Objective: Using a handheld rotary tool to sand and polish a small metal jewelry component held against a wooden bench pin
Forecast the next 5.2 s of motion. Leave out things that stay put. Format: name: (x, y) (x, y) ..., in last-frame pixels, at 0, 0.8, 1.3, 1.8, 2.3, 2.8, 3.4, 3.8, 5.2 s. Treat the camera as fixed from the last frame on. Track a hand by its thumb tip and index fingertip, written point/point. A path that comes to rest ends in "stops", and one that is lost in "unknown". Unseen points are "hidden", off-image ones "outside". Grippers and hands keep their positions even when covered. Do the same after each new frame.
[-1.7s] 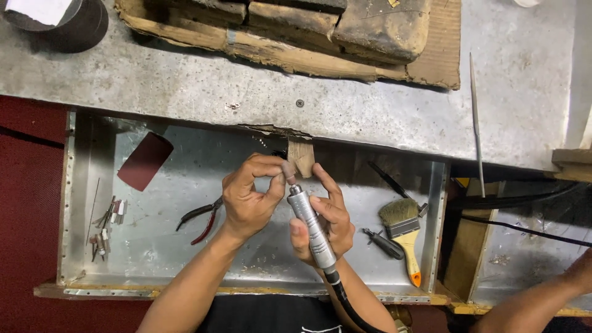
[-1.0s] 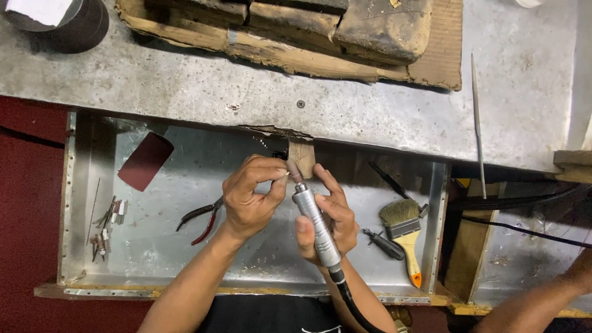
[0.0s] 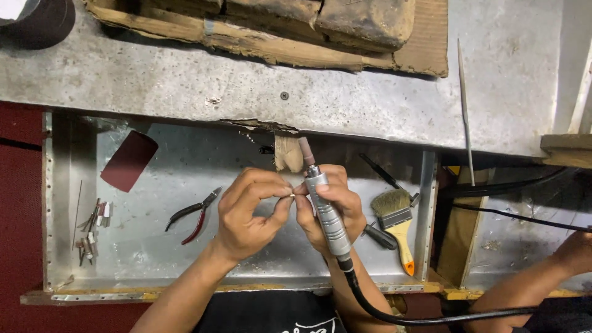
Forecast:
silver rotary tool handpiece: (327, 211) (301, 218) (302, 216) (309, 219) (304, 210) (298, 213) (297, 215) (300, 213) (329, 209)
small metal jewelry component: (292, 194) (270, 166) (275, 164) (270, 163) (269, 162) hidden hidden hidden (292, 194)
left hand: (288, 190)/(290, 191) (272, 163)/(269, 167) (273, 164)/(270, 165) (271, 163)/(273, 162) (268, 163)/(273, 166) (268, 165)/(273, 166) (266, 165)/(271, 167) (266, 165)/(271, 167) (284, 193)/(289, 191)
right hand: (295, 196)/(316, 191) (286, 216)/(298, 192) (285, 211)/(299, 190) (291, 218)/(303, 194) (286, 209)/(300, 187) (281, 215)/(294, 190) (280, 214)/(293, 192) (284, 211)/(297, 188) (297, 194)/(319, 187)

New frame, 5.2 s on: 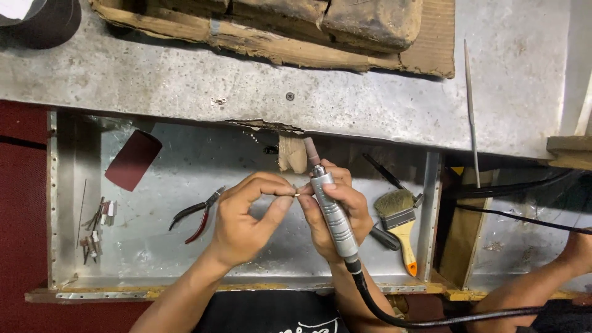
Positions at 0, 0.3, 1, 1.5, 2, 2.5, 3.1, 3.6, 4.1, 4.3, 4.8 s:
silver rotary tool handpiece: (333, 211) (332, 208) (306, 217) (305, 217) (311, 214) (305, 218) (304, 218) (318, 212) (333, 221) (334, 218) (315, 219)
small metal jewelry component: (296, 195) (292, 198) (276, 164) (274, 164) (278, 163) (273, 163) (272, 163) (278, 166) (301, 201) (298, 199) (276, 167)
left hand: (288, 194)/(293, 192) (286, 201)/(286, 201) (272, 165)/(269, 173) (276, 163)/(273, 168) (274, 162)/(273, 168) (274, 161)/(274, 167) (271, 164)/(272, 168) (275, 165)/(276, 171) (299, 198)/(298, 203) (296, 198)/(295, 197) (276, 164)/(274, 172)
right hand: (301, 196)/(323, 189) (291, 199)/(319, 187) (286, 216)/(302, 188) (284, 214)/(300, 187) (289, 211)/(308, 184) (283, 215)/(301, 189) (283, 214)/(299, 189) (293, 206)/(313, 185) (302, 203)/(326, 201) (302, 198)/(322, 197) (294, 226)/(306, 191)

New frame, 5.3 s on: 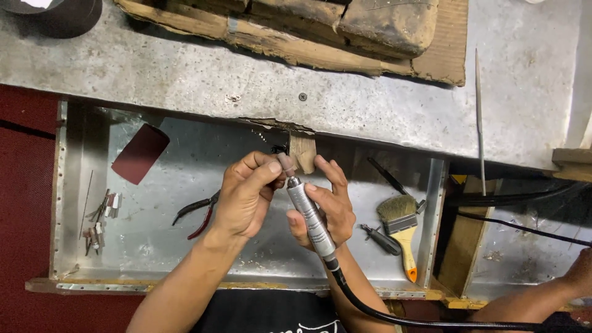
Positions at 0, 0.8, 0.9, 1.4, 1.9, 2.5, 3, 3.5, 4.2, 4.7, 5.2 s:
silver rotary tool handpiece: (310, 217) (311, 217) (310, 218) (311, 217) (312, 216) (309, 214) (334, 214) (342, 213) (310, 216) (311, 213) (317, 211)
small metal jewelry component: (280, 166) (281, 165) (280, 165) (281, 164) (281, 163) (280, 163) (299, 192) (304, 196) (281, 162) stops
left hand: (282, 164)/(279, 169) (283, 162)/(281, 166) (280, 164)/(279, 168) (280, 164)/(279, 166) (281, 162)/(279, 166) (277, 166)/(276, 169) (296, 191)/(298, 188) (299, 193)/(302, 188) (279, 159)/(276, 168) (280, 162)/(280, 165) (278, 159)/(280, 163)
right hand: (289, 214)/(306, 189) (289, 213)/(306, 190) (288, 214)/(305, 189) (289, 213)/(306, 189) (293, 209)/(311, 187) (292, 209)/(309, 187) (298, 197)/(319, 191) (308, 194)/(329, 189) (290, 214)/(309, 191) (290, 209)/(309, 186) (296, 205)/(317, 183)

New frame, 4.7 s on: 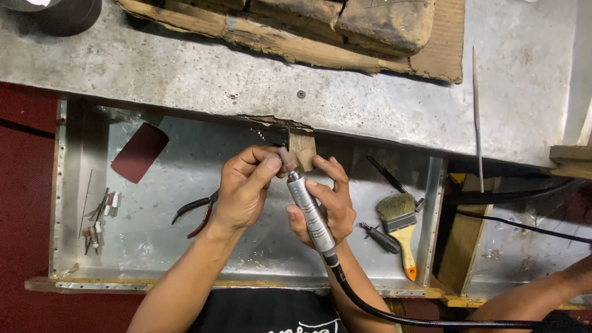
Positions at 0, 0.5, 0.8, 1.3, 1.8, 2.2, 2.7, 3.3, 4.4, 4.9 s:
silver rotary tool handpiece: (310, 211) (316, 208) (310, 210) (307, 210) (309, 210) (314, 208) (334, 214) (318, 214) (307, 210) (315, 212)
small metal jewelry component: (280, 159) (283, 159) (281, 159) (279, 159) (279, 159) (283, 157) (300, 197) (282, 159) stops
left hand: (279, 160)/(278, 163) (277, 158)/(279, 161) (280, 157)/(279, 161) (278, 158)/(280, 162) (278, 157)/(280, 163) (278, 155)/(280, 160) (298, 193)/(297, 201) (277, 160)/(276, 165) stops
right hand: (289, 206)/(307, 184) (295, 202)/(315, 181) (288, 204)/(309, 183) (285, 204)/(305, 183) (286, 204)/(306, 183) (289, 203)/(309, 181) (300, 199)/(325, 195) (295, 210)/(314, 187) (286, 204)/(308, 186) (292, 205)/(314, 187)

